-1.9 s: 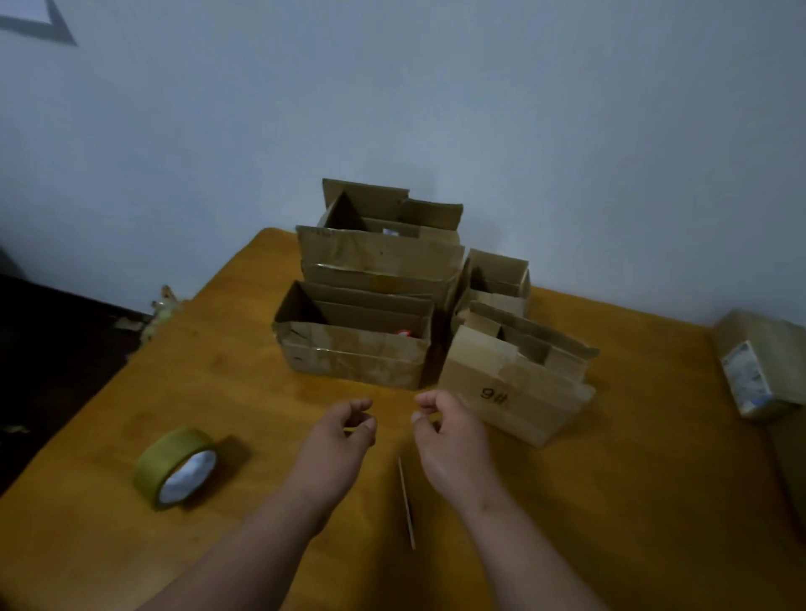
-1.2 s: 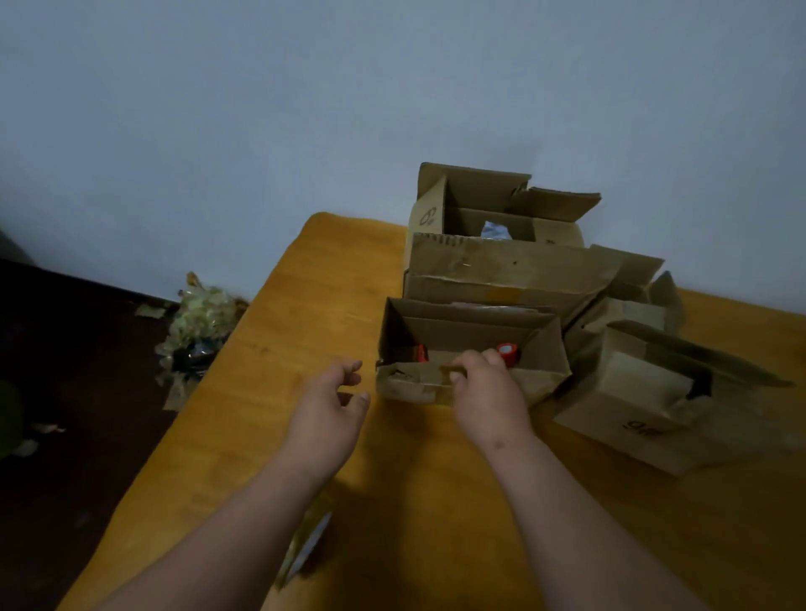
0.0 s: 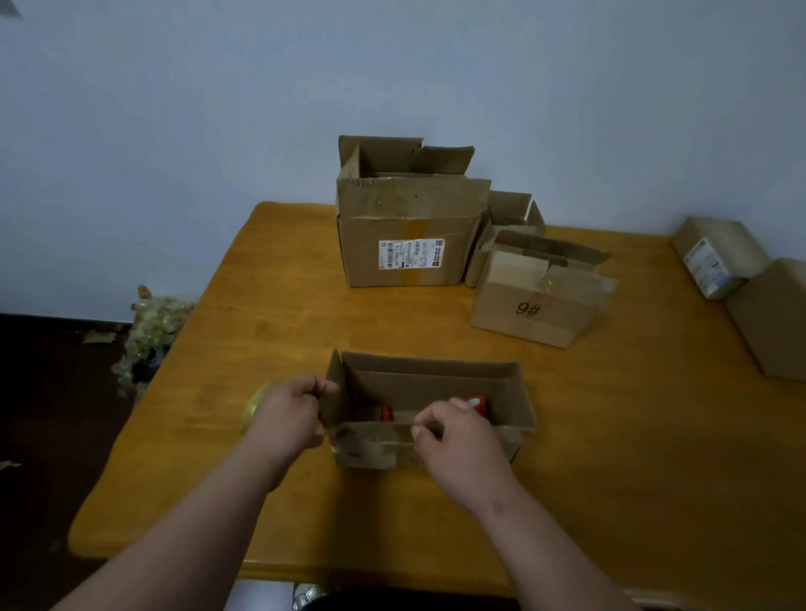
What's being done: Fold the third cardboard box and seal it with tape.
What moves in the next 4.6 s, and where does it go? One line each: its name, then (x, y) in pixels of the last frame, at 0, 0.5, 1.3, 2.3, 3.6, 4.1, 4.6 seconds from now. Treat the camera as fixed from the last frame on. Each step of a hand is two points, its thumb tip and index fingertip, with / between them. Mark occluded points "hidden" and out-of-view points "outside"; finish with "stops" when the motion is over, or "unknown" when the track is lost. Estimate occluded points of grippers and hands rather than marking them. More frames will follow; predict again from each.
long narrow cardboard box: (428, 411) (408, 426) (415, 446) (416, 437) (420, 435) (419, 424) (415, 440)
roll of yellowish packing tape: (261, 406) (261, 406) (261, 406) (261, 406) (261, 406) (261, 406) (265, 431)
left hand: (312, 400)/(338, 392) (303, 437)/(321, 374) (344, 425)/(324, 368) (330, 425)/(346, 400) (342, 441)/(344, 402) (229, 431)/(224, 402) (246, 458)/(254, 421)
right hand: (412, 420)/(410, 423) (489, 436)/(504, 412) (476, 447)/(510, 396) (451, 454)/(427, 413) (358, 439)/(385, 404) (345, 399)/(348, 374) (271, 435)/(239, 390)

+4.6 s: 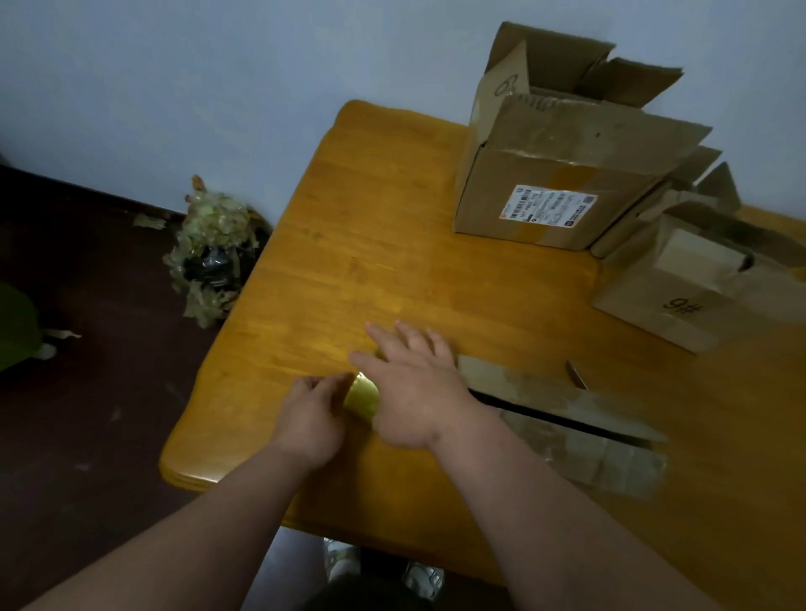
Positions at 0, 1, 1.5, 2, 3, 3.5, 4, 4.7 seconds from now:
roll of yellowish packing tape: (366, 396) (386, 352) (505, 396) (604, 465) (492, 385) (529, 412) (596, 409) (630, 362)
left hand: (338, 415)/(344, 374) (345, 351)/(347, 347) (388, 355)/(397, 367) (491, 407)/(501, 434) (415, 323)/(421, 348) (414, 327)/(424, 345) (448, 294)/(449, 316) (416, 244)/(417, 267)
right hand: (381, 408)/(346, 348) (368, 358)/(404, 339) (494, 366)/(504, 374) (613, 436)/(612, 437) (501, 390)/(513, 397) (554, 401)/(546, 414) (561, 385)/(589, 404) (623, 333)/(634, 353)

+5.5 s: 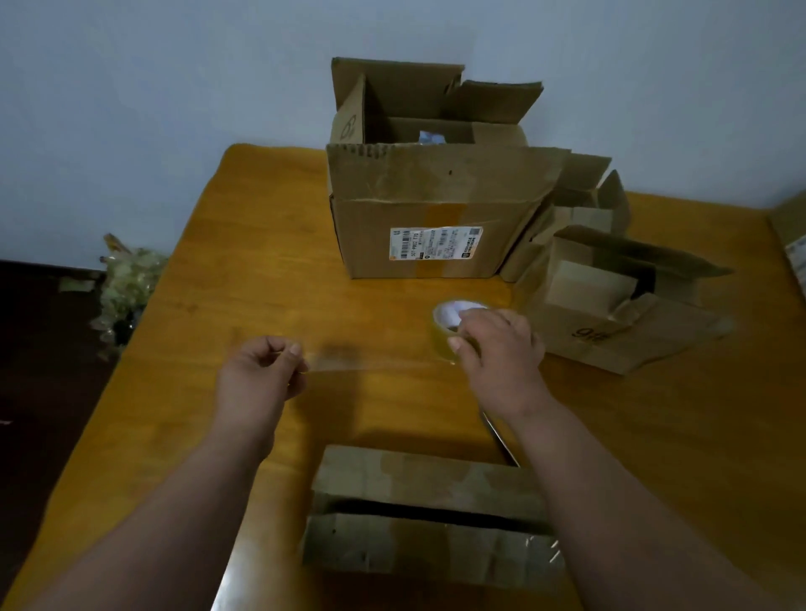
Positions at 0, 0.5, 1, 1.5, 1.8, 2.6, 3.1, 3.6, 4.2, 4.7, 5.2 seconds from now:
roll of yellowish packing tape: (461, 330) (447, 351) (447, 351) (447, 351) (447, 351) (429, 354) (429, 353) (416, 352) (406, 356) (424, 349) (422, 353)
slim metal utility knife: (500, 440) (500, 440) (510, 404) (418, 416) (413, 407) (390, 390) (388, 379) (386, 364) (388, 358) (395, 352) (483, 364)
left hand: (294, 345)/(297, 354) (307, 377)/(315, 396) (307, 391)/(317, 401) (309, 395)/(319, 403) (306, 400)/(316, 403) (367, 407)/(373, 413) (315, 392)/(321, 398) (279, 395)/(282, 399) (264, 419)/(261, 424) (221, 440)/(218, 442) (241, 408)/(250, 421)
right hand: (452, 338)/(457, 348) (504, 401)/(511, 401) (511, 413)/(511, 418) (431, 412)/(430, 422) (426, 408)/(428, 417) (397, 395)/(398, 382) (404, 382)/(397, 362) (407, 383)/(396, 368) (402, 379)/(402, 361) (407, 375)/(404, 357) (489, 388)/(489, 391)

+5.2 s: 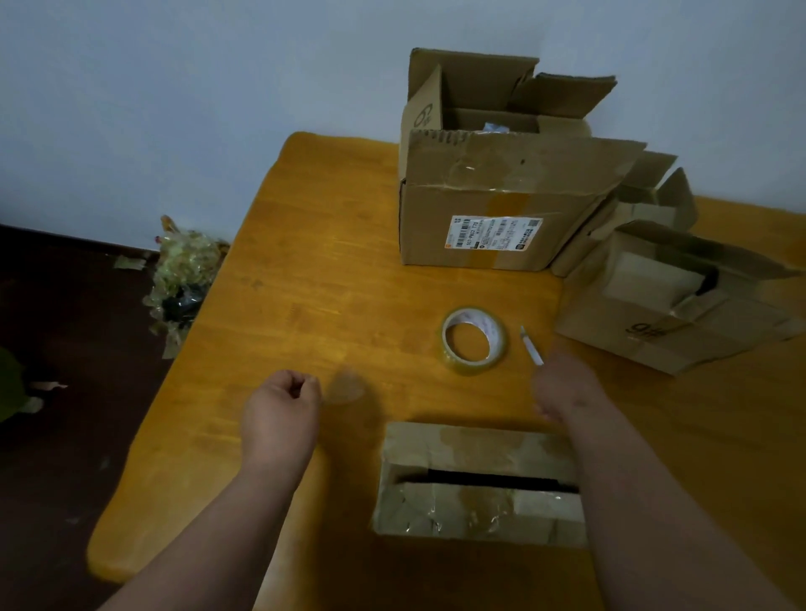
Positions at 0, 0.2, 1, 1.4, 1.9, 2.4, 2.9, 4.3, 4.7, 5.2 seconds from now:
slim metal utility knife: (535, 354) (526, 377) (523, 383) stops
strip of clear tape: (343, 388) (351, 388) (406, 390) (422, 464) (476, 573) (421, 533) (416, 507) (431, 499) (413, 496) (411, 493)
left hand: (308, 375)/(317, 388) (329, 335)/(336, 356) (355, 341)/(357, 352) (355, 412)/(355, 428) (418, 525)/(424, 556) (362, 506)/(366, 536) (364, 481)/(365, 511) (391, 476)/(346, 448) (376, 464)/(378, 494) (377, 482)/(382, 484)
right hand: (541, 377)/(539, 380) (537, 390)/(540, 375) (505, 382)/(450, 402) (484, 470)/(484, 468) (535, 579)/(490, 569) (471, 532)/(474, 549) (459, 497)/(466, 484) (483, 498)/(474, 506) (450, 541)/(445, 492) (445, 552)/(441, 487)

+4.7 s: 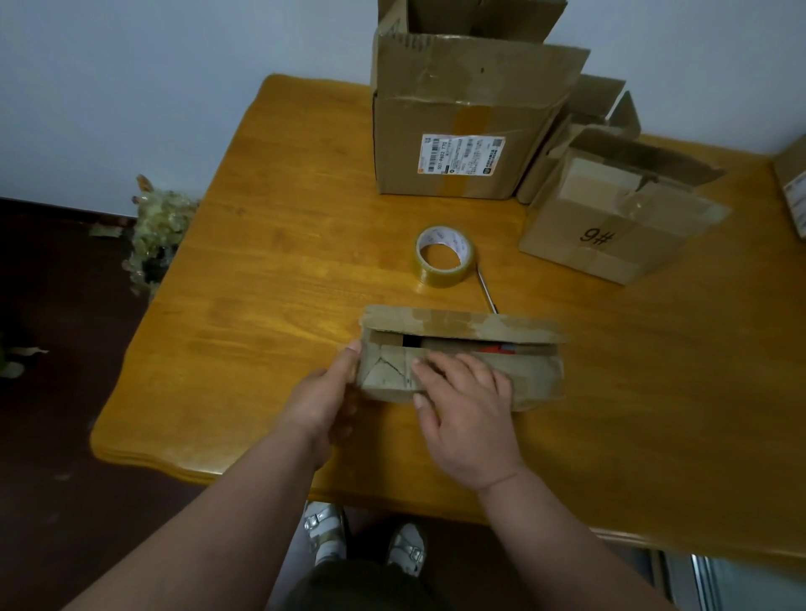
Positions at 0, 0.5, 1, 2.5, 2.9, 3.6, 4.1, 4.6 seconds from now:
roll of yellowish packing tape: (443, 254) (443, 254) (443, 254) (443, 254) (443, 254) (444, 252) (423, 242) (421, 264)
left hand: (356, 343)/(359, 377) (358, 363)/(363, 369) (368, 356)/(362, 344) (381, 326)/(369, 314) (369, 330)/(374, 318) (356, 257)/(360, 252) (361, 237)/(362, 222) (374, 242)/(387, 213)
right hand: (422, 396)/(418, 363) (418, 403)/(415, 360) (423, 400)/(417, 355) (429, 375)/(432, 346) (436, 358)/(430, 346) (447, 276)/(436, 262) (424, 255)/(419, 250) (431, 291)/(419, 276)

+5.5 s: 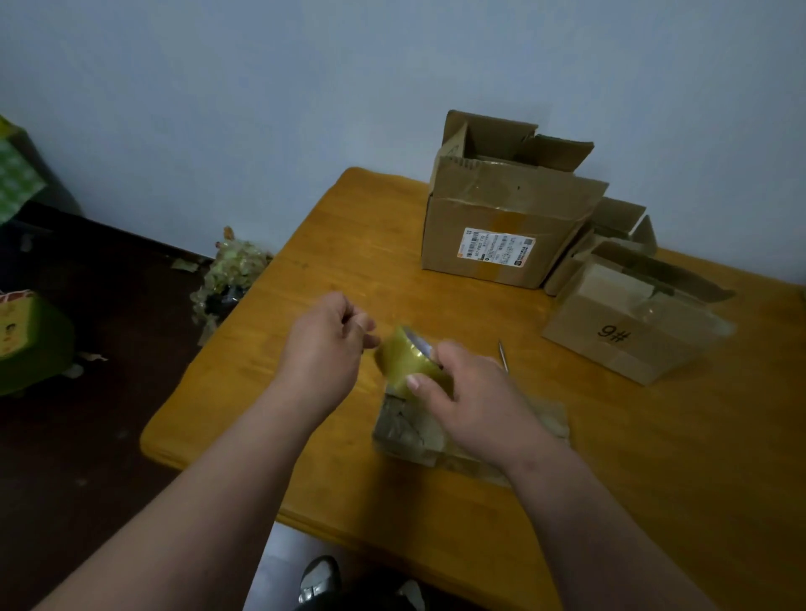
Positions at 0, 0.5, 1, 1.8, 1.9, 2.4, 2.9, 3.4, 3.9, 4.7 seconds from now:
long narrow cardboard box: (472, 438) (472, 438) (472, 438) (472, 438) (472, 438) (472, 438) (471, 431) (476, 429) (468, 415) (469, 417)
roll of yellowish packing tape: (413, 364) (419, 383) (464, 401) (465, 401) (466, 401) (471, 405) (479, 405) (488, 405) (560, 424) (618, 475)
left hand: (362, 311)/(366, 324) (315, 333)/(317, 342) (334, 387)/(327, 395) (369, 401)/(372, 409) (377, 401)/(377, 410) (364, 392)/(360, 377) (399, 400)/(391, 379) (444, 445)/(408, 371) (428, 427)/(396, 350) (445, 436)/(420, 358)
right hand: (408, 373)/(433, 380) (433, 368)/(447, 385) (443, 374)/(464, 389) (448, 375)/(465, 390) (448, 374)/(466, 390) (454, 378)/(474, 391) (452, 376)/(466, 378) (480, 373)/(497, 392) (537, 399)/(574, 427) (569, 429)/(602, 453)

